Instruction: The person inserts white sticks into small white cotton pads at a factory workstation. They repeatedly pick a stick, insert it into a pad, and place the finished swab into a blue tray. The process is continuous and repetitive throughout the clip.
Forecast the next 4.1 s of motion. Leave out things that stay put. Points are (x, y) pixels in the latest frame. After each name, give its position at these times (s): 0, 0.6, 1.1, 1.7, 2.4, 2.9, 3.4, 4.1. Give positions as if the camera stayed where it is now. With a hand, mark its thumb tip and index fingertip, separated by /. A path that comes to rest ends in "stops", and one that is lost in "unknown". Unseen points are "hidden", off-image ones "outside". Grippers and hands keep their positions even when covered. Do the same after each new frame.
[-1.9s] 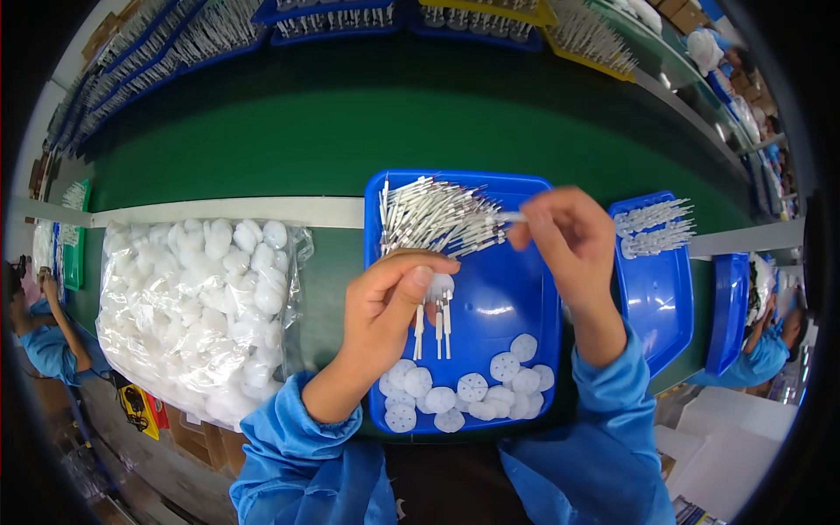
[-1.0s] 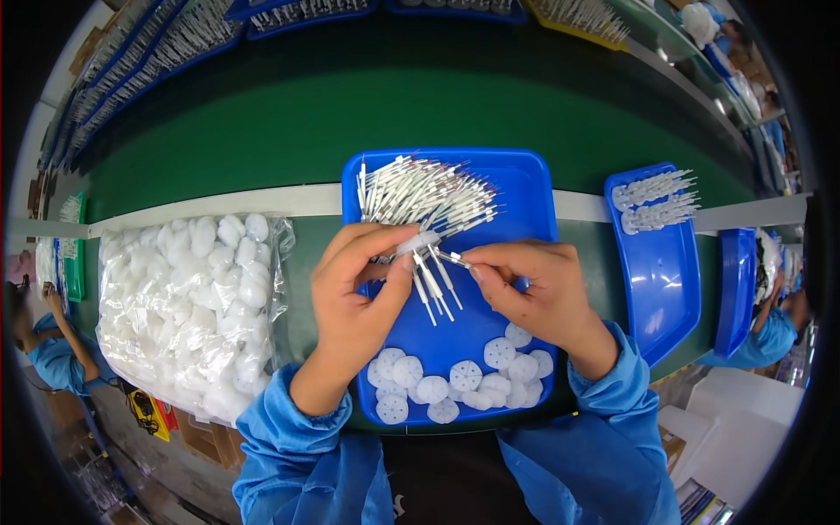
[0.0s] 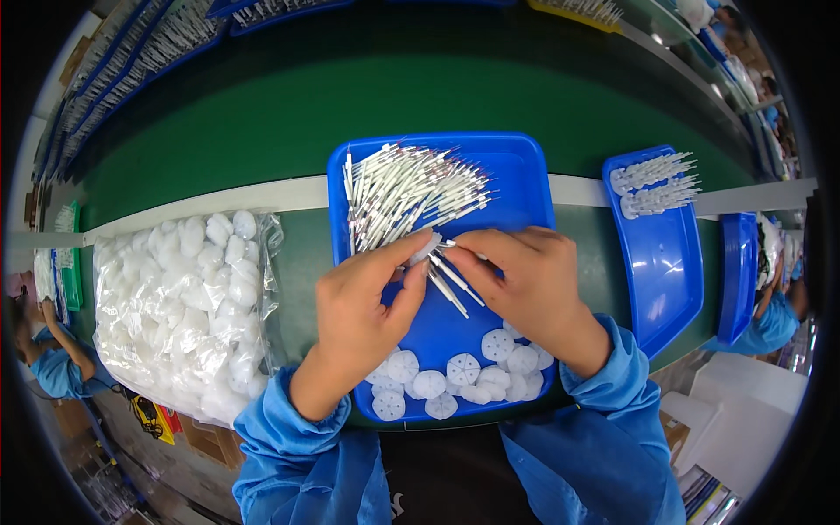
white perforated plastic disc: (424, 248) (424, 246) (422, 263) (425, 268) (440, 272) (447, 316) (466, 315) (477, 299)
left hand: (420, 264)/(423, 234) (430, 274)/(421, 231) (435, 287)/(436, 247) (435, 284)/(442, 255) (444, 285)/(448, 238) (464, 306)/(476, 271) (445, 313)/(454, 255) (444, 305)/(449, 293)
right hand: (453, 254)/(466, 248) (450, 262)/(458, 242) (452, 269)/(444, 237) (447, 281)/(443, 245) (464, 266)/(462, 249) (483, 289)/(489, 270) (493, 305)/(494, 292) (487, 303)/(484, 291)

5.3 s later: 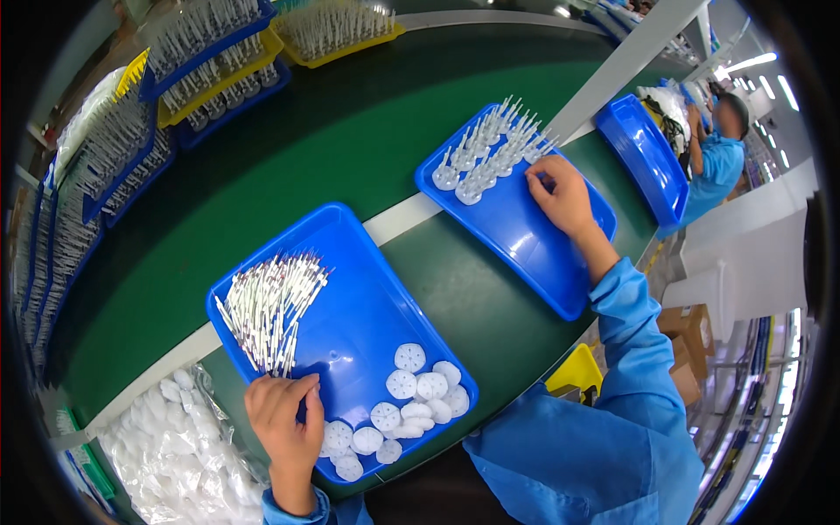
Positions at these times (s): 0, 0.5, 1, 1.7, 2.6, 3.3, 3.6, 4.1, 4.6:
white perforated plastic disc: (336, 434) (336, 434) (331, 435) (267, 329) (255, 338) (261, 337) (271, 339) (268, 345) (279, 349)
thin white stick with metal tip: hidden hidden hidden (310, 302) (315, 330) (316, 325) (299, 319) (307, 321) hidden
left hand: (313, 392)/(311, 381) (318, 390)/(318, 381) (348, 444)/(341, 419) (283, 326)/(266, 297) (279, 344)/(261, 320) (288, 338)/(269, 318) (296, 341)/(274, 319) (309, 346)/(274, 322) (317, 345)/(287, 326)
right hand: (531, 180)/(530, 172) (524, 182)/(513, 169) (365, 304)/(347, 301) (306, 314)/(294, 303) (315, 335)/(294, 325) (306, 335)/(301, 322) (304, 328)/(303, 315) (310, 333)/(292, 311) (315, 333)/(298, 314)

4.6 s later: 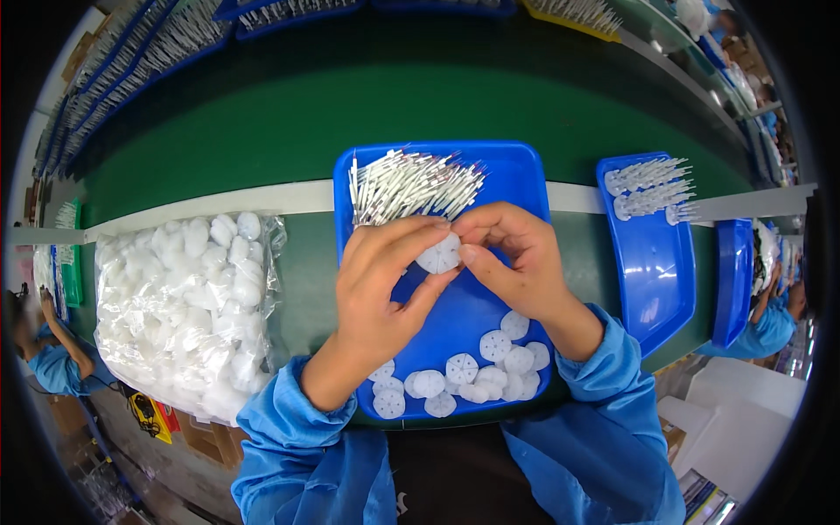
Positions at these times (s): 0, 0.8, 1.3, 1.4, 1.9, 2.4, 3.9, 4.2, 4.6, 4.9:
white perforated plastic disc: (438, 252) (443, 260) (394, 246) (399, 244) (418, 246) (415, 236) (442, 260) (446, 262) (465, 282) (414, 245)
thin white stick with metal tip: hidden hidden (423, 287) (424, 283) (444, 287) (447, 267) (435, 228) (435, 223) (432, 260) (430, 284)
thin white stick with metal tip: hidden hidden (443, 237) (433, 241) (464, 246) (449, 245) (445, 227) (446, 228) (443, 260) (441, 281)
thin white stick with metal tip: (485, 210) (485, 210) (485, 210) (485, 210) (485, 210) (485, 210) (485, 210) (485, 210) (485, 210) (462, 228)
left hand: (448, 266)/(446, 231) (446, 270)/(454, 239) (408, 259)/(410, 226) (403, 246)/(408, 215) (421, 256)/(419, 221) (418, 250)/(422, 219) (442, 269)/(442, 242) (441, 269)/(444, 246) (453, 292)/(468, 259) (419, 263)/(424, 226)
right hand: (457, 253)/(451, 225) (457, 268)/(452, 236) (467, 253)/(467, 231) (458, 254)/(447, 230) (459, 254)/(457, 238) (452, 259)/(454, 244) (460, 271)/(452, 238) (466, 274)/(454, 243) (480, 260)/(478, 250) (492, 243)/(481, 226)

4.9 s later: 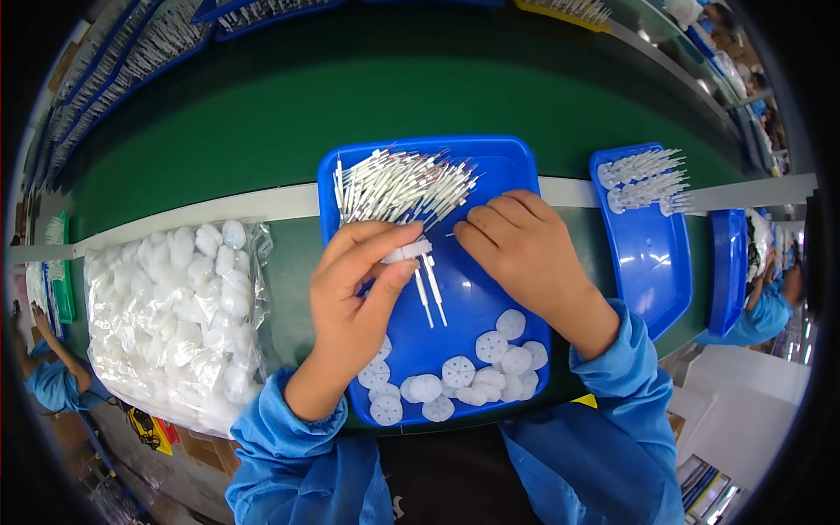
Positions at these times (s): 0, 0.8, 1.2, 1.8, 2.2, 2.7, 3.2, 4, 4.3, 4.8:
white perforated plastic disc: (406, 251) (403, 244) (423, 256) (430, 260) (437, 265) (445, 269) (405, 263) (446, 239) (445, 226) (438, 212)
thin white stick with metal tip: (423, 291) (427, 287) (440, 293) hidden hidden hidden (388, 314) hidden hidden hidden
thin white stick with metal tip: (434, 287) (442, 273) (451, 282) hidden hidden hidden (404, 312) hidden hidden hidden
thin white stick with metal tip: (454, 232) (448, 255) (452, 254) (471, 254) (455, 268) (433, 287) (410, 306) hidden hidden hidden
thin white stick with metal tip: hidden hidden hidden hidden hidden hidden hidden (500, 232) (484, 216) (475, 197)
left hand: (411, 269)/(414, 231) (407, 259)/(410, 220) (415, 268)/(431, 230) (438, 286)/(422, 232) (437, 291)/(444, 240) (438, 292)/(452, 247) (394, 258)/(408, 230) (434, 251)/(445, 217) (441, 240)/(446, 207) (440, 219)/(438, 194)
right hand: (486, 245)/(473, 228) (458, 270)/(452, 252) (446, 267)/(452, 255) (458, 263)/(452, 238) (456, 268)/(449, 243) (459, 272)/(460, 253) (470, 225)/(460, 211) (489, 238)/(493, 227) (481, 223)/(481, 215) (475, 217)/(471, 206)

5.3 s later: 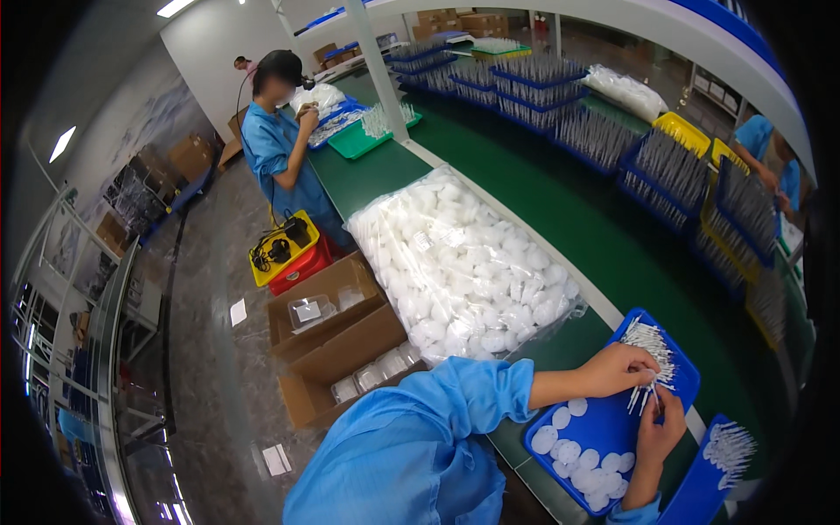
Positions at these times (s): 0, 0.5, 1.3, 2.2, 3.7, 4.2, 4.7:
white perforated plastic disc: (648, 377) (639, 377) (638, 370) (645, 389) (636, 404) (634, 379) (637, 377)
thin white stick with metal tip: (663, 385) (648, 396) (640, 390) hidden hidden hidden hidden
thin white stick with metal tip: hidden hidden hidden hidden (668, 382) (657, 385) (652, 396)
left hand: (649, 379)/(654, 372) (640, 374)/(646, 369) (629, 378)/(648, 364) (639, 399)/(651, 374) (625, 413)/(652, 393) (629, 376)/(643, 368) (625, 380)/(643, 367)
right hand: (654, 398)/(660, 387) (644, 397)/(651, 388) (634, 396)/(641, 391) (652, 399)/(660, 388) (643, 406)/(649, 401) (657, 404)/(660, 395) (643, 403)/(651, 396)

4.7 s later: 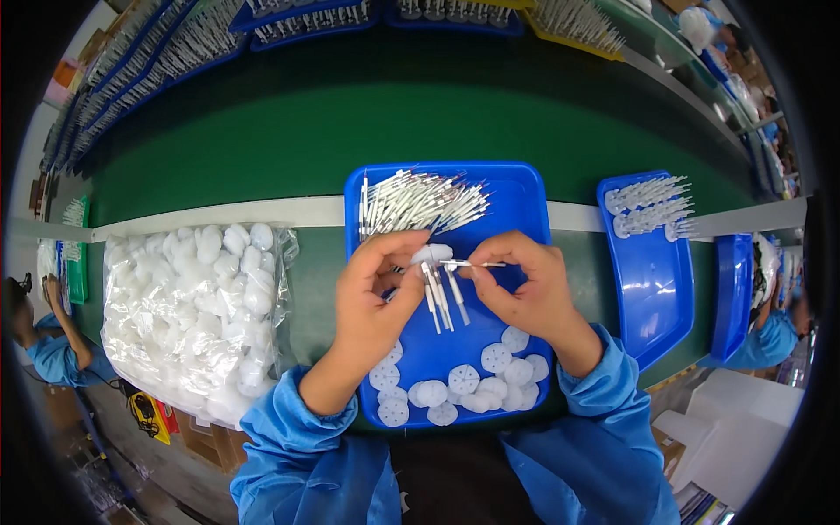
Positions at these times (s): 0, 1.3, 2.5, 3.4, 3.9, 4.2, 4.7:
white perforated plastic disc: (432, 255) (435, 268) (451, 285) (468, 316) (476, 312) (665, 247) (664, 235)
thin white stick with metal tip: (474, 264) (454, 266) hidden hidden hidden hidden hidden
left hand: (420, 270)/(428, 237) (427, 281)/(436, 252) (451, 299)/(462, 261) (449, 319)/(455, 309) (438, 319)/(448, 299) (410, 335)/(422, 327) (407, 330)/(419, 324)
right hand: (471, 272)/(474, 260) (459, 279)/(463, 268) (462, 288)/(459, 261) (486, 320)/(486, 309) (506, 317)/(507, 310) (662, 264)/(668, 259) (649, 266)/(655, 256)

